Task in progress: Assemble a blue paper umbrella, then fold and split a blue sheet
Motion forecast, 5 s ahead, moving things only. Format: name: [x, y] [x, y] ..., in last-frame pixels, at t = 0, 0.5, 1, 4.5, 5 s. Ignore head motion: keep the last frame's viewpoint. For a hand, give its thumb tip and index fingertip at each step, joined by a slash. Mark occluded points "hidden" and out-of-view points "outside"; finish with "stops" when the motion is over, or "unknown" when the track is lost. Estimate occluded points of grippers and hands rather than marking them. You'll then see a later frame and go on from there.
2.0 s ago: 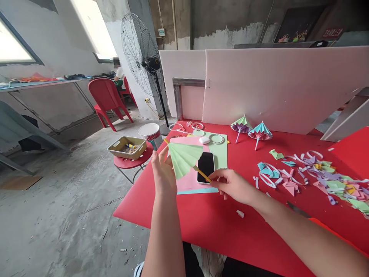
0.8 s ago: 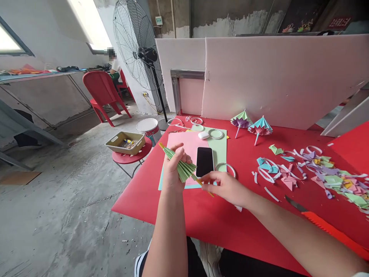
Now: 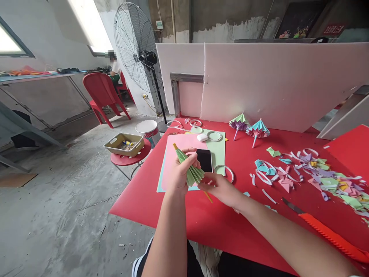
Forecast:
green and yellow paper umbrella: [190, 168] [219, 131] [223, 111] [225, 115] [225, 115]
left hand: [196, 153]/[195, 151] [179, 144]/[181, 138] [189, 147]/[191, 141] unknown
right hand: [198, 184]/[196, 185] [220, 155]/[222, 159] [219, 125]/[220, 126] [282, 182]/[276, 180] [269, 216]/[262, 213]

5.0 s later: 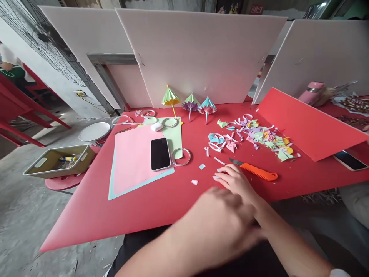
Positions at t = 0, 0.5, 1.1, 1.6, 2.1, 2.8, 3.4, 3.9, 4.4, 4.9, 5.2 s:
small whitish paper scrap: [194, 182] [194, 182] [194, 182] [194, 182] [194, 182] [194, 182] [194, 182] [194, 182] [194, 183] [193, 183] [206, 175]
right hand: [218, 177]/[215, 177] [216, 175]/[217, 178] [221, 168]/[224, 171] [221, 171]/[221, 169] [221, 171]/[218, 170] [225, 167]/[225, 171] [201, 164]/[200, 167] [201, 165]/[201, 167] [193, 179]/[194, 182] [199, 174]/[199, 176] [207, 174]/[205, 169]

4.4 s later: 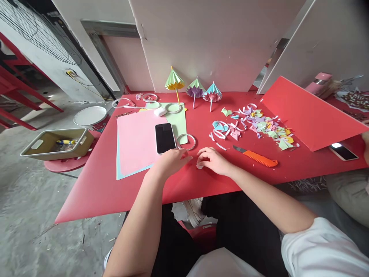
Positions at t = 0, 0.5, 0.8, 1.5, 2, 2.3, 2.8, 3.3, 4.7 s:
heap of colorful paper scraps: [251, 125] [251, 125] [251, 125] [251, 125] [251, 125] [251, 125] [251, 125] [254, 126] [268, 126]
small whitish paper scrap: [199, 166] [199, 166] [212, 159] [211, 166] [220, 161] [223, 155] [220, 153] hidden hidden
left hand: [190, 157]/[188, 160] [195, 163]/[193, 162] [201, 167]/[203, 169] [198, 165]/[200, 170] [209, 156]/[207, 157] [213, 160]/[212, 161] [215, 158]/[212, 151] [206, 140]/[205, 140] [173, 135]/[161, 127]
right hand: [199, 163]/[199, 166] [205, 158]/[205, 160] [213, 159]/[211, 154] [212, 165]/[209, 164] [222, 159]/[222, 158] [220, 156]/[220, 156] [217, 156]/[217, 154] [214, 139]/[212, 140] [234, 121]/[231, 117]

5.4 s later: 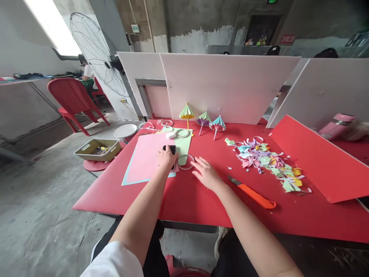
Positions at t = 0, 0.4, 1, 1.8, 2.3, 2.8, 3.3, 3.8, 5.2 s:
left hand: [178, 152]/[167, 146] [176, 155]/[167, 144] [172, 176]/[164, 164] [172, 178]/[166, 167] [170, 174]/[163, 161] [191, 178]/[190, 160] [173, 171]/[170, 163] [165, 149]/[163, 141] [168, 151]/[173, 156]
right hand: [196, 171]/[192, 162] [193, 175]/[189, 166] [194, 175]/[191, 167] [195, 175]/[192, 167] [198, 172]/[196, 167] [200, 170]/[200, 172] stops

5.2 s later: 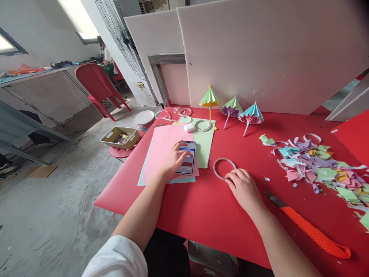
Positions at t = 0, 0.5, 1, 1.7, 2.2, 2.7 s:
thin white tape roll: [225, 168] [225, 168] [232, 162] stops
left hand: [187, 151]/[192, 156] [177, 145]/[182, 151] [165, 144]/[162, 154] [166, 143]/[163, 155] [169, 144]/[165, 156] [169, 144]/[165, 156]
right hand: [228, 178]/[226, 180] [228, 179]/[227, 180] [234, 171]/[234, 171] stops

